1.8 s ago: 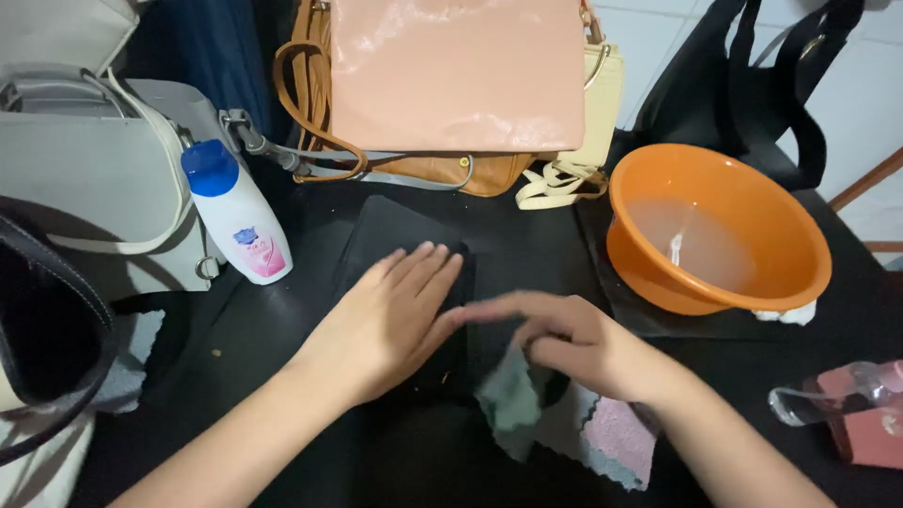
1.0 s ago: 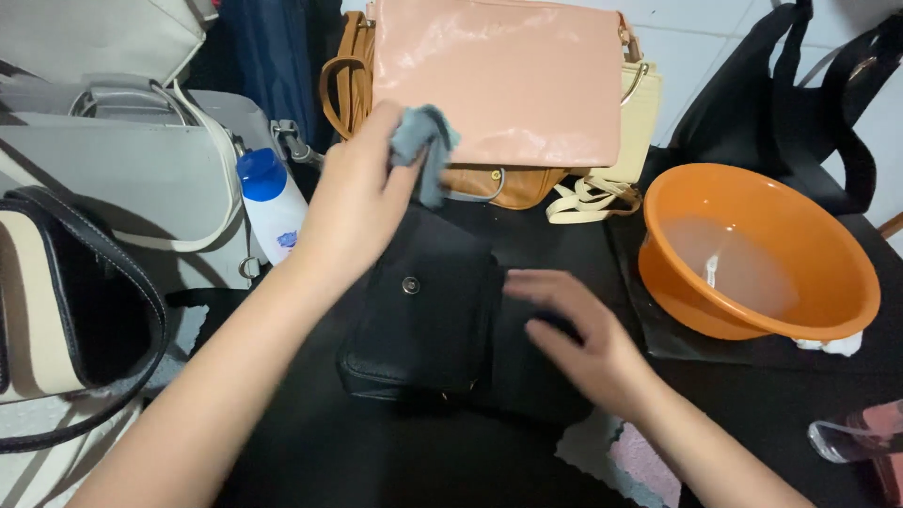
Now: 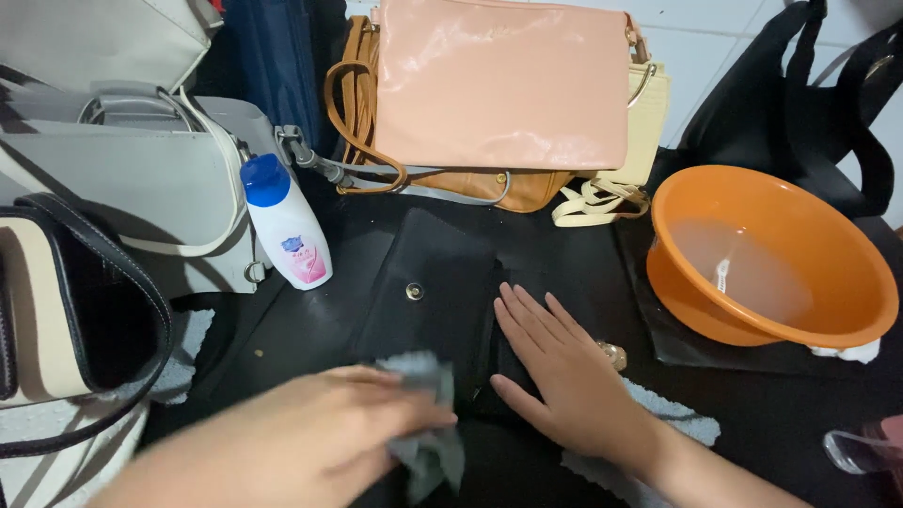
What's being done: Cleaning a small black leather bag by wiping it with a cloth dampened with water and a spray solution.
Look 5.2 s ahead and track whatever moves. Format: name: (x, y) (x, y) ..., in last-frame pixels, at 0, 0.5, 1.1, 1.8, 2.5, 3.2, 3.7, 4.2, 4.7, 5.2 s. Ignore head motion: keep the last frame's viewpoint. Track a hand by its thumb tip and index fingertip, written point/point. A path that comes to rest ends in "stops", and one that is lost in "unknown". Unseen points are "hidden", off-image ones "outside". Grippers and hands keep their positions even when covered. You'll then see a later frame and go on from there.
grey and green wiping cloth: (427, 421) (455, 220) (434, 357) (425, 240) (430, 301) (509, 313) (536, 292) (549, 387) (554, 311) (560, 301)
left hand: (385, 454)/(447, 418) (451, 251)/(483, 217) (424, 422)/(470, 365) (443, 279)/(449, 229) (437, 363)/(466, 304) (536, 361)/(539, 310) (556, 333)/(565, 283) (573, 479)/(601, 407) (579, 368)/(599, 313) (571, 362)/(598, 315)
right hand: (490, 381)/(490, 304) (496, 378)/(509, 291) (512, 369)/(518, 286) (512, 365)/(531, 277) (509, 370)/(530, 278) (591, 293)/(569, 258) (638, 284)/(605, 249) (663, 277)/(606, 248) (652, 296)/(599, 248) (551, 384)/(507, 337)

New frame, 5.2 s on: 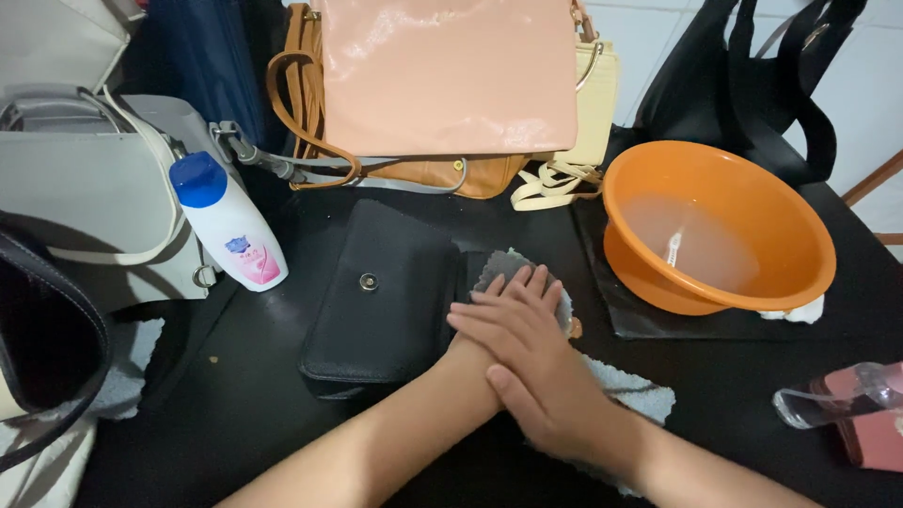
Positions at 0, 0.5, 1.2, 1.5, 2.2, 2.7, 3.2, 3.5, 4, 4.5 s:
small black quilted leather bag: (398, 301) (398, 301) (400, 318) (412, 303) (457, 301) (469, 297) (469, 238) (457, 248) (444, 241) (461, 240)
grey and green wiping cloth: (519, 282) (508, 278) (522, 386) (521, 359) (355, 220) (409, 243) (406, 297) (306, 233) (362, 248) (479, 310)
left hand: (533, 342)/(557, 294) (549, 378)/(575, 313) outside/(563, 393) (528, 447)/(530, 350) (333, 241)/(355, 262) (452, 307)/(459, 241) (348, 262)/(383, 253) (222, 204)/(229, 187) (382, 271)/(342, 200) (496, 378)/(533, 325)
right hand: (492, 362)/(451, 320) (534, 369)/(482, 313) (523, 301)/(506, 294) (554, 268)/(516, 279) (553, 286)/(560, 343) (521, 225)/(548, 277) (558, 175)/(516, 176) (542, 175)/(524, 187) (470, 253)/(482, 207) (556, 190)/(516, 184)

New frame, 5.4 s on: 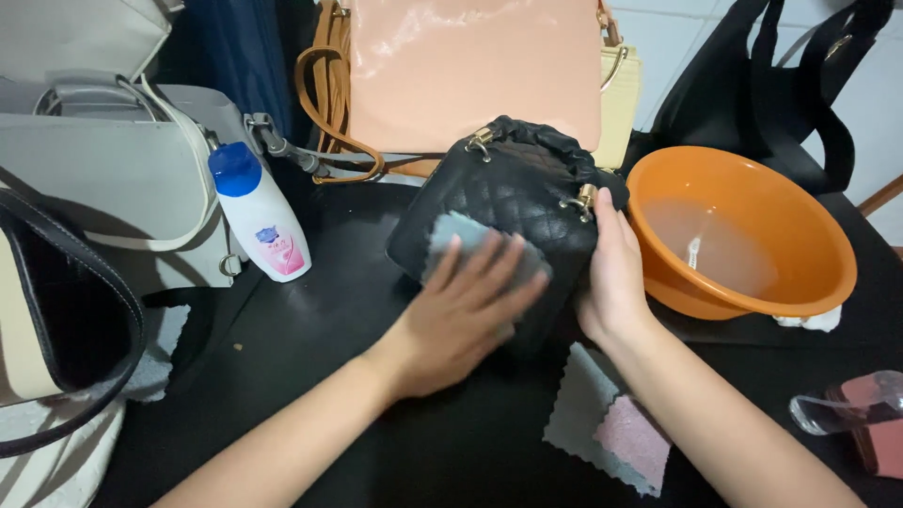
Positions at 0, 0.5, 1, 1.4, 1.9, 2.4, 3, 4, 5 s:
small black quilted leather bag: (501, 223) (498, 244) (520, 251) (497, 245) (486, 234) (496, 230) (509, 239) (505, 231) (499, 240)
grey and green wiping cloth: (483, 257) (576, 409) (485, 158) (509, 181) (562, 247) (563, 302) (414, 287) (407, 252) (412, 260)
left hand: (507, 333)/(543, 285) (569, 410)/(615, 379) (500, 212)/(526, 156) (524, 250)/(560, 217) (542, 314)/(594, 305) (554, 327)/(559, 338) (428, 252)/(420, 274) (429, 235)/(380, 226) (406, 259)/(403, 252)
right hand: (603, 178)/(577, 184) (592, 185)/(564, 173) (588, 189)/(564, 173) (592, 192)/(564, 181) (590, 188)/(571, 208) (582, 179)/(561, 191) (587, 173)/(565, 187) (591, 174)/(571, 179) (579, 181)/(557, 184)

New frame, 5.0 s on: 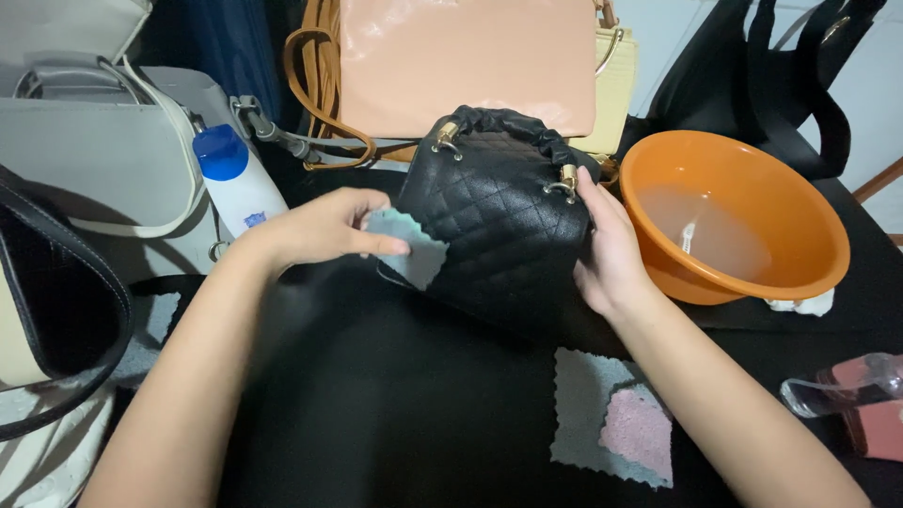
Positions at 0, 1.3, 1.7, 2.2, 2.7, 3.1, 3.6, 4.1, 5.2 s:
small black quilted leather bag: (494, 226) (487, 223) (485, 228) (490, 231) (487, 236) (493, 222) (498, 216) (498, 217) (493, 202)
grey and green wiping cloth: (406, 247) (533, 264) (564, 309) (535, 249) (324, 179) (176, 251) (200, 271) (232, 296) (220, 297)
left hand: (400, 246)/(397, 239) (539, 307)/(541, 285) (549, 344)/(551, 335) (537, 243)/(519, 219) (319, 188)/(323, 175) (192, 228)/(159, 229) (203, 243)/(194, 234) (180, 249)/(190, 235) (436, 188)/(444, 96)
right hand: (575, 165)/(553, 169) (575, 167)/(549, 178) (569, 165)/(546, 178) (572, 180)/(560, 196) (577, 172)/(547, 184) (587, 166)/(574, 170) (589, 167)/(577, 171) (588, 169)/(578, 174) (573, 189)/(563, 162)

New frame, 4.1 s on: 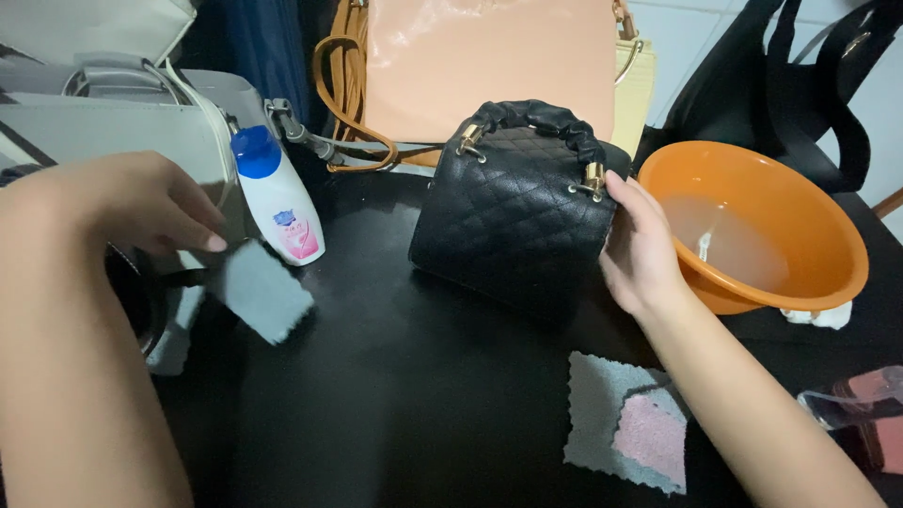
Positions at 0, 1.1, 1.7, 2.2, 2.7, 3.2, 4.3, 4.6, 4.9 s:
small black quilted leather bag: (518, 222) (516, 206) (518, 214) (509, 197) (504, 184) (497, 185) (492, 185) stops
left hand: (215, 244)/(224, 231) (463, 191)/(476, 105) (490, 252)/(468, 242) (494, 144)/(451, 71) (468, 97)/(460, 70) (436, 90)/(450, 68) (419, 107)/(438, 126) (419, 109)/(436, 131) (420, 109)/(436, 134)
right hand: (608, 178)/(597, 182) (593, 196)/(583, 170) (593, 194)/(580, 178) (593, 193)/(585, 159) (583, 62)/(599, 15) (540, 68)/(565, 74) (541, 99)/(556, 35) (535, 101)/(547, 63) (525, 99)/(547, 96)

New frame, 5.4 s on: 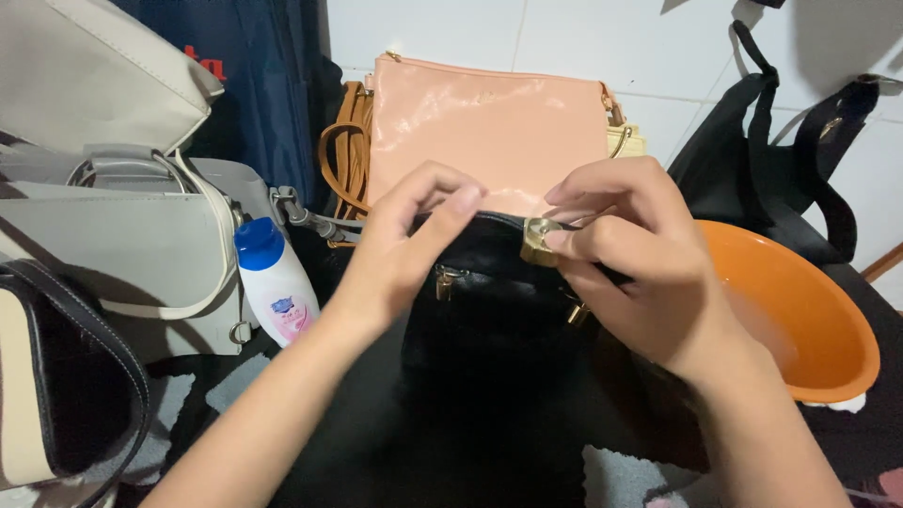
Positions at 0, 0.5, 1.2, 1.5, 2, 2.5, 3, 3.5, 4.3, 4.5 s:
small black quilted leather bag: (494, 303) (488, 327) (499, 325) (512, 328) (508, 341) (509, 278) (500, 299) (481, 312) (476, 345) (464, 370)
left hand: (473, 196)/(482, 205) (544, 308)/(543, 283) (551, 328)/(545, 308) (539, 366)/(505, 323) (523, 326)/(494, 331) (442, 219)/(405, 241) (448, 231)/(443, 262) (434, 238)/(429, 284) (439, 285)/(434, 323) (431, 311)/(463, 325)
right hand: (560, 238)/(566, 257) (555, 277)/(540, 293) (552, 295)/(536, 270) (559, 322)/(518, 236) (552, 333)/(517, 289) (617, 235)/(623, 252) (584, 255)/(567, 230) (477, 309)/(485, 254) (503, 363)/(500, 310) (496, 383)/(489, 317)

